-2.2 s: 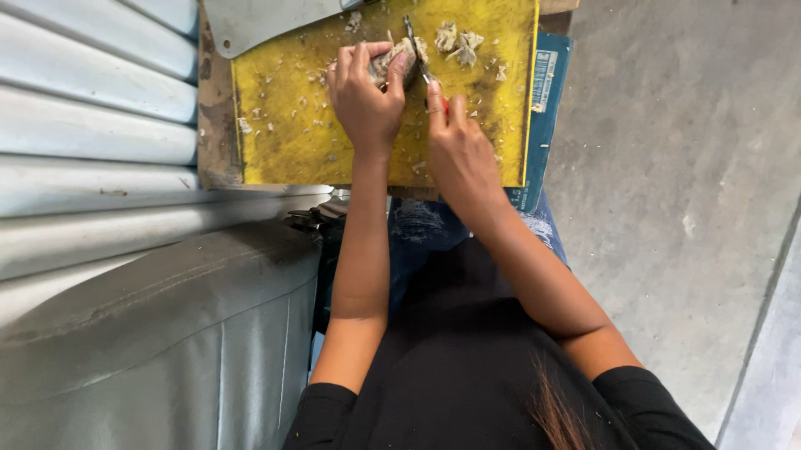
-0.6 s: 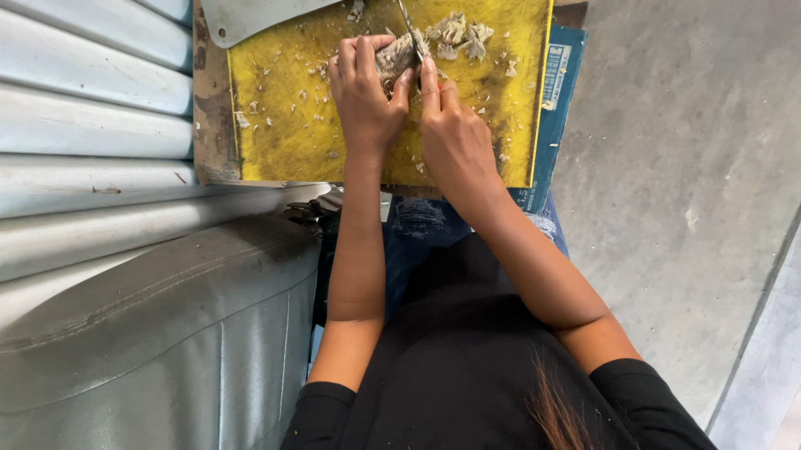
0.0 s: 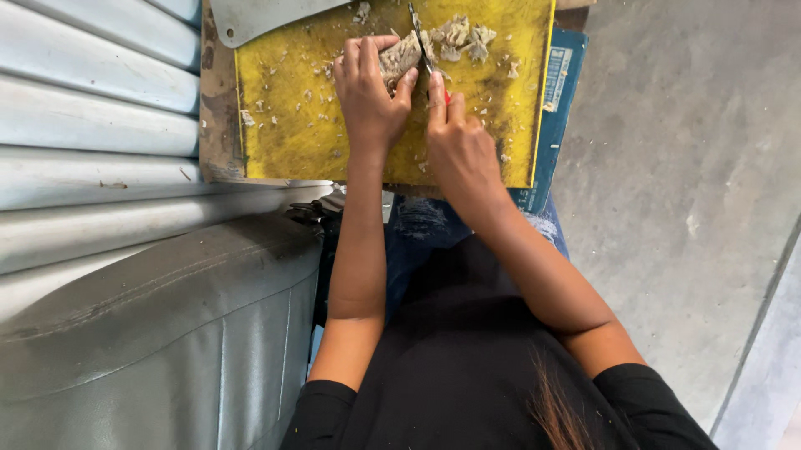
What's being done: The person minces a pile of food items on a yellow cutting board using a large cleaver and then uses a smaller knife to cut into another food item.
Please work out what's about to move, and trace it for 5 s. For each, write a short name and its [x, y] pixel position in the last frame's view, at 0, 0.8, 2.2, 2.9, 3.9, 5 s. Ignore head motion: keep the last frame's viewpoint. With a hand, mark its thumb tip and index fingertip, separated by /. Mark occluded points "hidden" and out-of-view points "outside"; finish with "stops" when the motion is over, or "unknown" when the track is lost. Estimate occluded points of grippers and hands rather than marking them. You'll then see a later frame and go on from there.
small knife with red and black handle: [428, 65] [457, 89] [459, 89] [439, 47] [447, 60] [446, 79]
left hand: [410, 73]/[389, 44] [426, 84]/[388, 48] [415, 63]/[387, 32] [416, 76]/[394, 38] [414, 68]/[389, 37] [412, 67]/[389, 34]
right hand: [451, 134]/[443, 68] [476, 143]/[471, 90] [484, 157]/[475, 101] [473, 104]/[451, 49] [481, 124]/[464, 66] [475, 143]/[461, 87]

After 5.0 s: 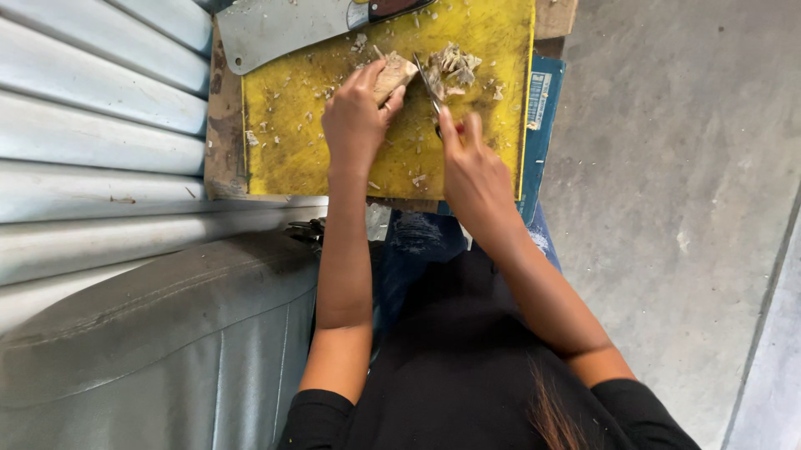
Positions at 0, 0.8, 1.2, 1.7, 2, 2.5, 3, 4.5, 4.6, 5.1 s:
small knife with red and black handle: [434, 101] [412, 76] [420, 103] [431, 110] [418, 106] [423, 112] [424, 81] [411, 92] [407, 82] [445, 110]
pale chunk of cooked meat: [392, 76] [389, 85] [386, 84] [388, 86] [386, 89] [387, 89] [389, 84] [387, 93] [387, 89] [387, 85]
left hand: [405, 92]/[383, 62] [402, 98]/[382, 72] [403, 94]/[380, 74] [399, 102]/[380, 78] [397, 103]/[380, 78] [399, 99]/[377, 79] stops
right hand: [462, 159]/[448, 108] [437, 136]/[428, 83] [446, 168]/[436, 117] [460, 168]/[444, 118] [442, 168]/[433, 116] [446, 168]/[435, 116] [448, 132]/[435, 84] [435, 149]/[427, 101] [435, 135]/[423, 91] [464, 157]/[456, 109]

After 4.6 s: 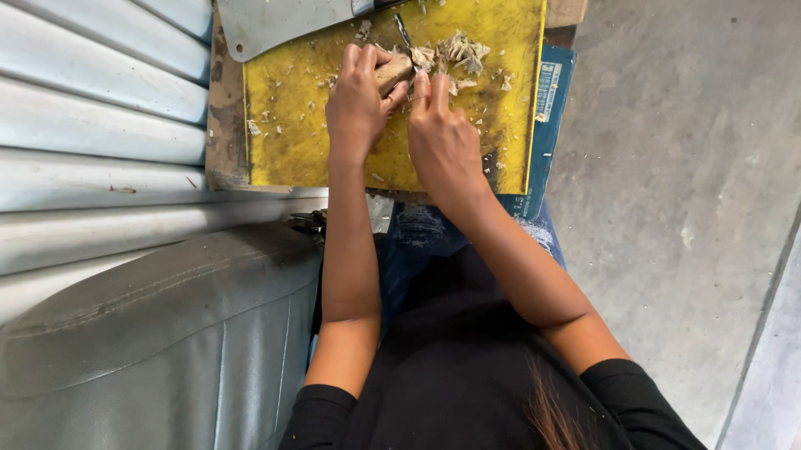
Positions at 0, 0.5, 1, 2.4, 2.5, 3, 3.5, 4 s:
small knife with red and black handle: [413, 64] [452, 93] [427, 87] [419, 64] [418, 64] [422, 91] [429, 86] [418, 96]
right hand: [441, 120]/[429, 73] [471, 143]/[464, 92] [452, 142]/[440, 88] [439, 127]/[433, 73] [452, 122]/[432, 69] [451, 157]/[437, 102] [461, 145]/[447, 90] [447, 163]/[436, 107]

